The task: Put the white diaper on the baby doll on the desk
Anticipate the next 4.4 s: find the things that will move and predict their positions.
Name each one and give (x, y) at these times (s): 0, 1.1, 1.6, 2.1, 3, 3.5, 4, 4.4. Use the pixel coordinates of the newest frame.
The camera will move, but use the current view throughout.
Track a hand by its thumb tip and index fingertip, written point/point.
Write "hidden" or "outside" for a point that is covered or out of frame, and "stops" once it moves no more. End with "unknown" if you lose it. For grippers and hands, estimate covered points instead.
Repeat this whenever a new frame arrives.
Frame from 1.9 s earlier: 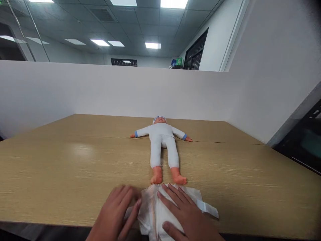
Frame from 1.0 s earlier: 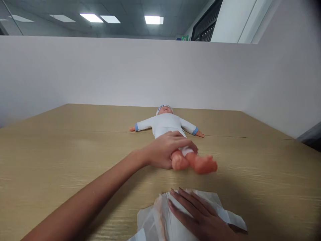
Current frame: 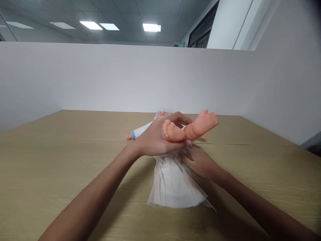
baby doll in white outfit: (167, 135) (167, 139) (167, 140) (167, 154) stops
white diaper: (173, 177) (172, 177) (172, 177) (172, 163) (166, 165) (167, 171) (167, 170) (166, 166)
left hand: (189, 144)/(192, 130) (145, 189)/(162, 179) (163, 212)/(165, 180) (161, 156)/(161, 159) (151, 142)/(150, 145) (191, 157)/(185, 150) (188, 163)/(183, 149) (153, 151)/(155, 142)
right hand: (179, 153)/(175, 149) (201, 185)/(189, 179) (203, 188)/(190, 179) (192, 161)/(191, 169) (186, 151)/(184, 153) (194, 165)/(201, 167) (178, 145)/(184, 153) (187, 169)/(178, 152)

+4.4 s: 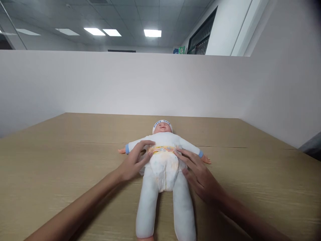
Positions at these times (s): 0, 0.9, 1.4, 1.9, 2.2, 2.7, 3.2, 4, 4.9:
left hand: (152, 153)/(154, 144) (156, 152)/(152, 145) (154, 157)/(150, 146) (162, 209)/(160, 212) (163, 191)/(156, 187) (163, 188)/(156, 190) (163, 187)/(153, 176) (160, 178)/(160, 179) (145, 175)/(146, 172)
right hand: (184, 170)/(176, 154) (149, 158)/(158, 155) (159, 149)/(164, 153) (168, 199)/(171, 200) (177, 189)/(182, 194) (176, 195)/(177, 196) (174, 189)/(178, 181) (177, 181)/(184, 182) (192, 177)/(191, 178)

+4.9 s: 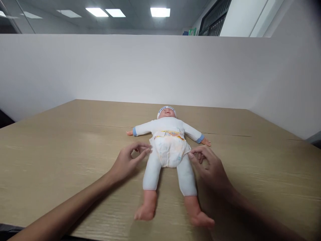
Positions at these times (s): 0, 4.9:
baby doll in white outfit: (169, 138) outside
white diaper: (170, 149) outside

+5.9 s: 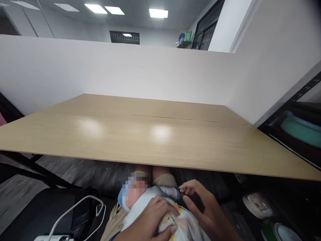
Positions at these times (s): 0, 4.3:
baby doll in white outfit: (158, 216) (172, 202)
left hand: (177, 232)/(180, 220) (135, 214)/(128, 177)
right hand: (185, 201)/(181, 197) (199, 184)/(194, 169)

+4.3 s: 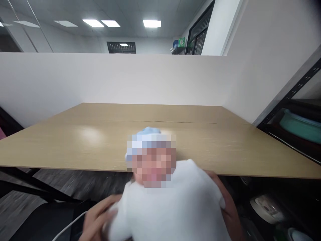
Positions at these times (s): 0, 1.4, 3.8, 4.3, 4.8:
baby doll in white outfit: (173, 214) (159, 128) (158, 116) stops
left hand: (135, 228)/(127, 188) (144, 124)/(138, 120) unknown
right hand: (200, 193)/(194, 177) (176, 125)/(176, 122) unknown

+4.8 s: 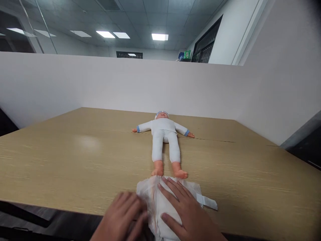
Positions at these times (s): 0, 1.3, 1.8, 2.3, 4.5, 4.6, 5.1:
baby doll in white outfit: (164, 130) (160, 126) (157, 125) (162, 129) (162, 139) stops
white diaper: (168, 211) hidden hidden (163, 149) (162, 145) (162, 145) (163, 150)

